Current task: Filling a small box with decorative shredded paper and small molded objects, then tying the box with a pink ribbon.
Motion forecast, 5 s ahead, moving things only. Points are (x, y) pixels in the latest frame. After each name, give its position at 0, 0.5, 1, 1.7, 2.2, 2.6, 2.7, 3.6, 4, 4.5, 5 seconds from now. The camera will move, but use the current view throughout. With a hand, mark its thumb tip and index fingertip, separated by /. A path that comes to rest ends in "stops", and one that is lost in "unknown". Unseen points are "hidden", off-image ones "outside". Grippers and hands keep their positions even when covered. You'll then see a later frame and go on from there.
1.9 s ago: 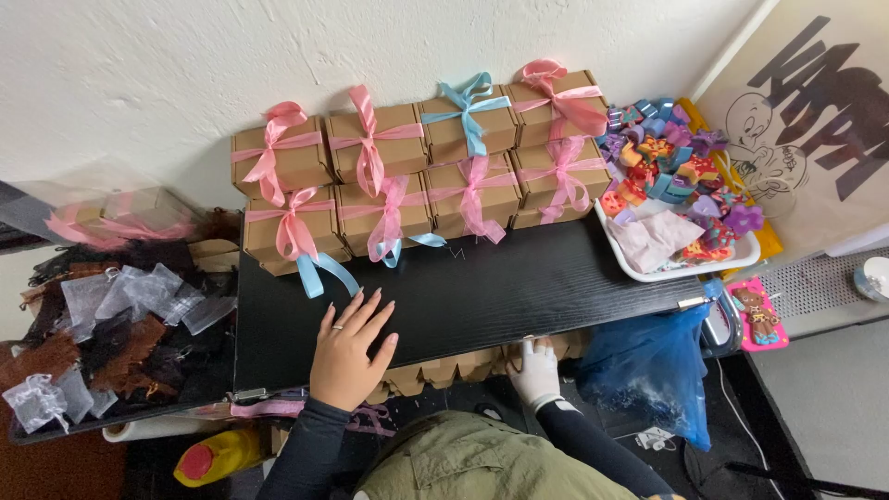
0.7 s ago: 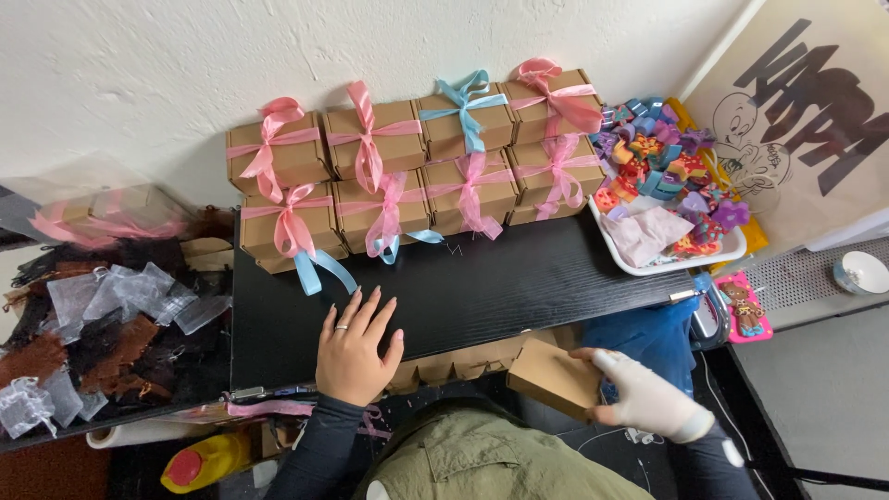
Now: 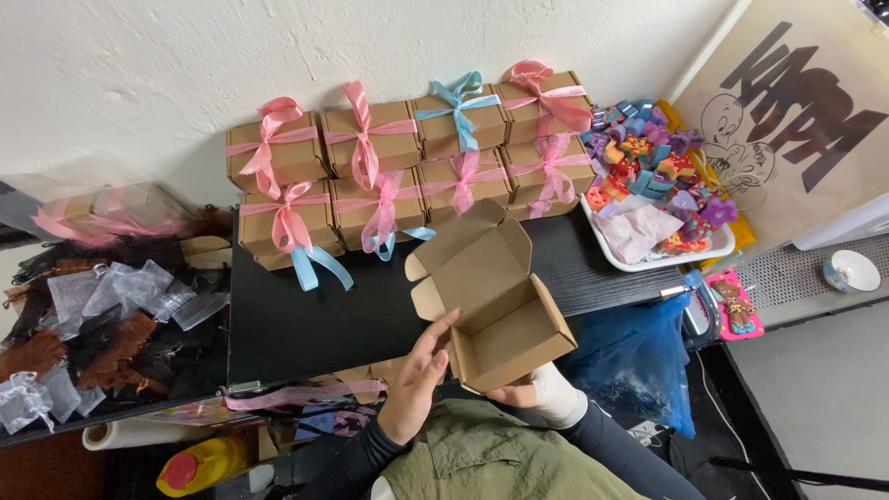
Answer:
small open cardboard box: (497, 311) (443, 265) (445, 252) stops
blue plastic bag: (633, 364) (633, 364) (620, 359) (609, 355) (606, 336) (612, 340) (608, 338) (600, 349) (624, 325) (595, 346) (599, 342)
bunch of dark shredded paper: hidden hidden hidden hidden (547, 359) (549, 364) (557, 362) (618, 333) (557, 353) (632, 318) (606, 344)
left hand: (444, 351)/(457, 314) (426, 295)/(408, 259) (523, 393)/(527, 388) (548, 386)/(558, 366) (549, 384)/(540, 335) (539, 378)/(533, 358) (542, 379)/(532, 360) (526, 386)/(525, 365) (559, 386)/(537, 341) (534, 372)/(530, 370) (542, 371)/(531, 373)
right hand: (504, 396)/(481, 332) (640, 358)/(673, 348) (588, 381)/(587, 380) (560, 413)/(550, 367) (557, 365)/(567, 355) (563, 353)/(559, 346) (577, 347)/(571, 343) (627, 343)/(623, 322) (584, 354)/(573, 335) (623, 316)/(628, 302) (605, 352)/(592, 335)

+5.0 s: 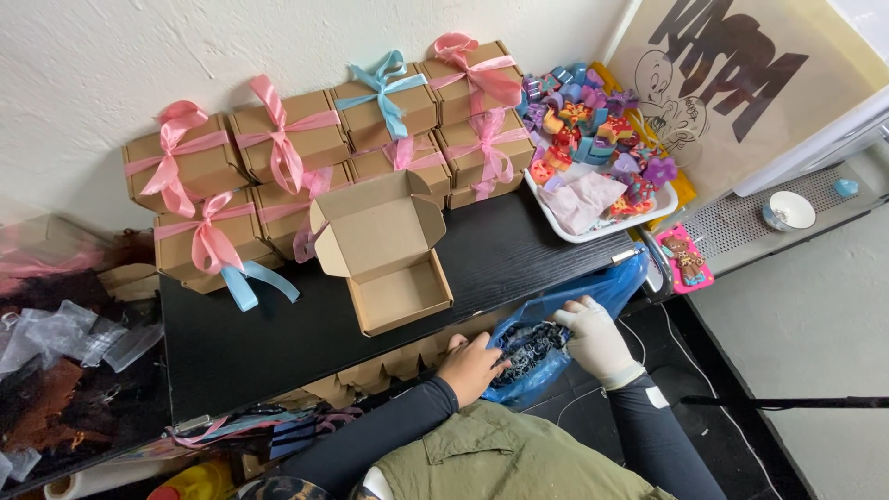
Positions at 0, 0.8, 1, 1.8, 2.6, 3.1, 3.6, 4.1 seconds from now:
blue plastic bag: (542, 344) (546, 334) (550, 334) (549, 381) stops
bunch of dark shredded paper: (563, 328) (642, 294) (694, 295) (566, 315) (423, 351) hidden hidden hidden
left hand: (504, 365)/(494, 368) (503, 364)/(499, 370) (500, 363)/(489, 369) (516, 344)/(535, 354) (388, 302)/(384, 265) (333, 314)/(383, 268) (342, 329)/(381, 292) (408, 316)/(425, 279)
right hand: (563, 337)/(548, 321) (648, 285)/(643, 276) (728, 277)/(712, 283) (582, 320)/(559, 281) (455, 420)/(444, 386) (371, 424)/(346, 364) (357, 370)/(329, 333) (403, 335)/(372, 284)

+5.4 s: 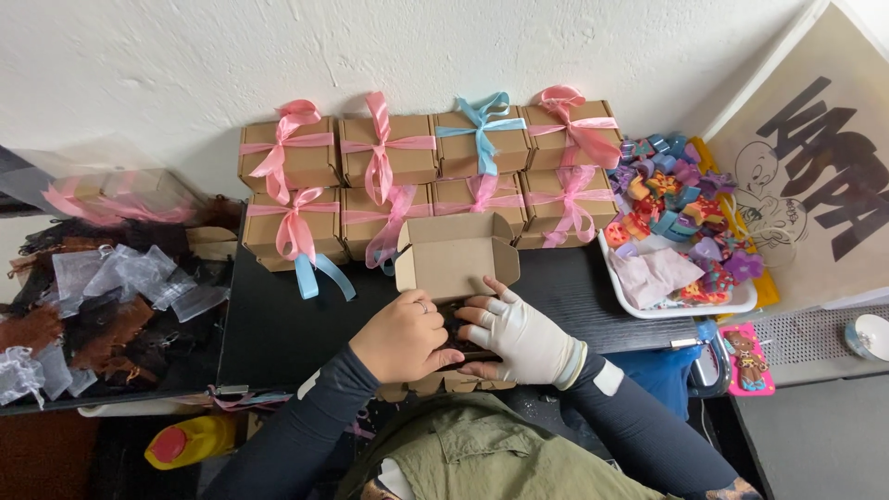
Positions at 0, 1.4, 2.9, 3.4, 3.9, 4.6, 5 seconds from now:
bunch of dark shredded paper: (453, 328) (463, 324) (472, 307) (484, 294) stops
left hand: (461, 360)/(433, 347) (463, 368)/(448, 343) (467, 370)/(449, 346) (459, 361)/(456, 340) (463, 369)/(466, 332) stops
right hand: (469, 372)/(464, 335) (461, 373)/(471, 332) (480, 366)/(497, 325) (543, 307)/(551, 302) (635, 282)/(652, 268) (684, 212)/(730, 216) (619, 287)/(637, 259)

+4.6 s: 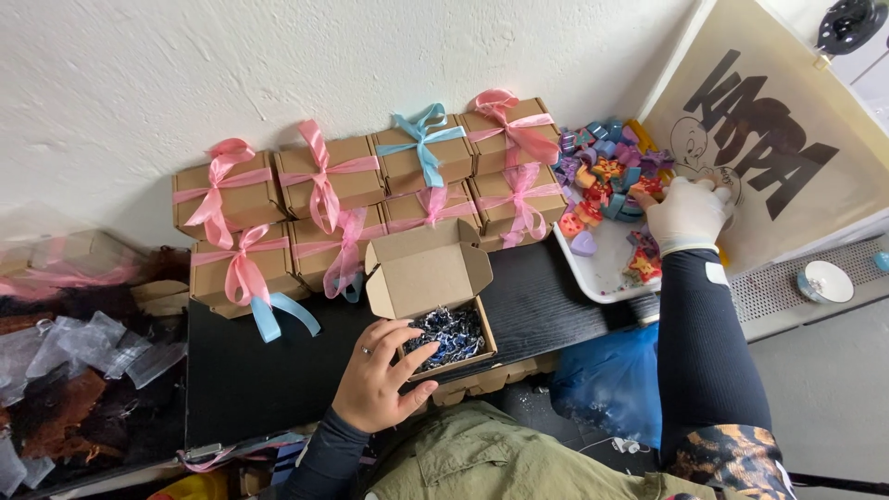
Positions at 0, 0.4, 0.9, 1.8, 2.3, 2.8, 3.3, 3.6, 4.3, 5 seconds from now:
pale pink wiping cloth: (607, 259) (601, 259) (513, 352) (503, 354) (504, 369) (486, 367) (511, 368) (509, 333) (564, 314) (604, 301)
red molded star: hidden (566, 257) (464, 370) (469, 386) (466, 375) (466, 347) (462, 345) (481, 337) (459, 336) (365, 339)
left hand: (437, 383)/(434, 344) (436, 365)/(435, 344) (450, 378)/(483, 341) (471, 410)/(474, 365) (477, 394)/(462, 357) (477, 376)/(466, 338) (459, 374)/(459, 339) (476, 373)/(470, 307) (475, 364)/(469, 318) (372, 352)/(354, 331)
right hand: (633, 194)/(675, 191) (580, 279)/(593, 249) (514, 395)/(506, 334) (503, 361)/(499, 348) (492, 384)/(502, 372) (478, 379)/(480, 354) (513, 405)/(495, 366) (499, 358)/(493, 316) (474, 366)/(472, 336) (584, 257)/(595, 242)

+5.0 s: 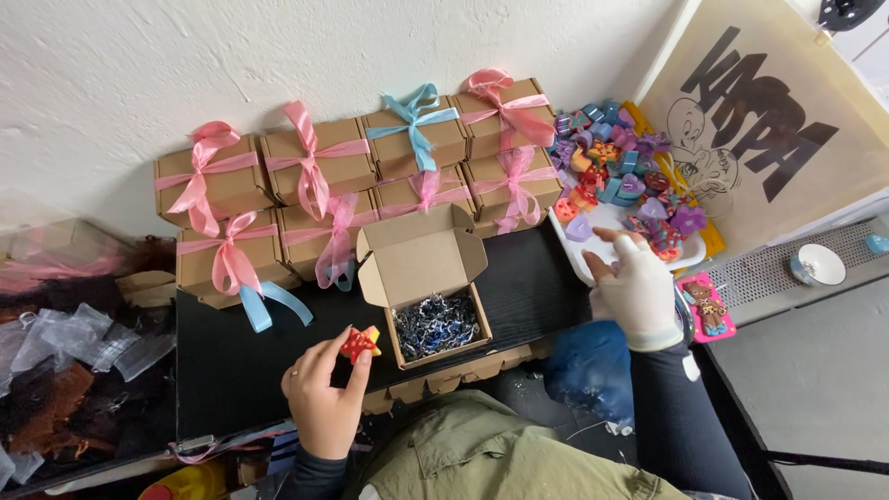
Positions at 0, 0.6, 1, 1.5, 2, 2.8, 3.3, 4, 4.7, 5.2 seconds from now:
pale pink wiping cloth: (603, 299) (593, 247) (580, 271) (559, 310) (531, 362) (482, 359) (512, 315) (482, 349) (519, 333) (581, 255)
round pink molded piece: (565, 210) (565, 210) (565, 210) (582, 224) (483, 380) (443, 369) (479, 393) (496, 383) (333, 357) (318, 358)
left hand: (366, 353)/(348, 331) (376, 366)/(350, 339) (375, 366)/(350, 338) (367, 363)/(330, 330) (452, 386)/(446, 329) (476, 382)/(456, 343) (487, 417)/(490, 360) (508, 400)/(503, 362) (349, 369)/(330, 340) (330, 367)/(304, 350)
right hand: (583, 253)/(593, 238) (579, 249)/(604, 234) (574, 226)/(569, 198) (595, 233)/(599, 215) (498, 387)/(493, 343) (474, 389)/(447, 330) (544, 322)/(513, 287) (530, 323)/(470, 349) (510, 336)/(525, 364) (574, 259)/(588, 253)

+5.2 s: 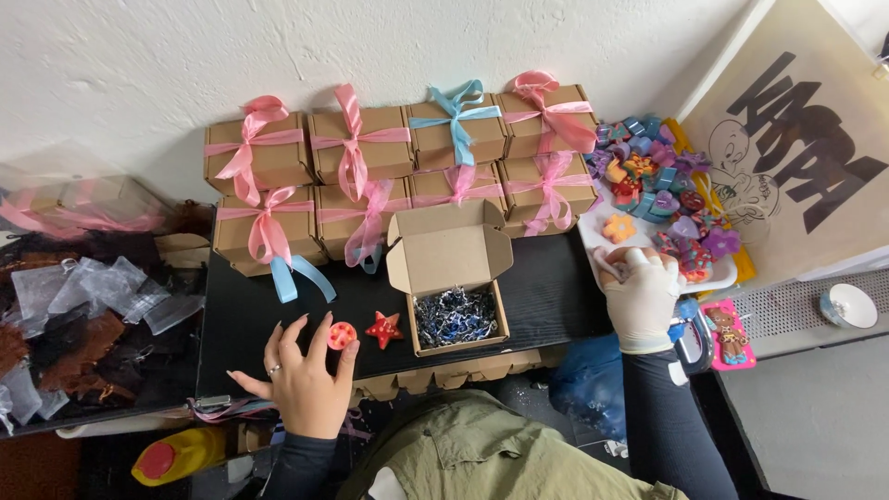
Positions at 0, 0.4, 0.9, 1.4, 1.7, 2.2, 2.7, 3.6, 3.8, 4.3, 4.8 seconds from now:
white organza pouch: (172, 311) (172, 311) (172, 311) (145, 317) (130, 320) (104, 326) (137, 304) (107, 328) (100, 333) stops
brown organza pouch: hidden hidden hidden hidden hidden hidden hidden hidden (184, 309) (162, 282) (182, 317)
left hand: (353, 344)/(329, 325) (355, 333)/(331, 311) (340, 331)/(326, 308) (169, 353)/(170, 332) (170, 347)/(171, 324) (109, 327)/(108, 347) (139, 307)/(126, 296) (132, 297)/(136, 294) (166, 313)/(169, 291) (140, 286)/(126, 291) (178, 318)/(175, 302)
right hand: (602, 263)/(617, 258) (605, 272)/(635, 256) (539, 307)/(544, 299) (517, 286)/(524, 285) (515, 284)/(524, 281) (503, 285)/(509, 285) stops

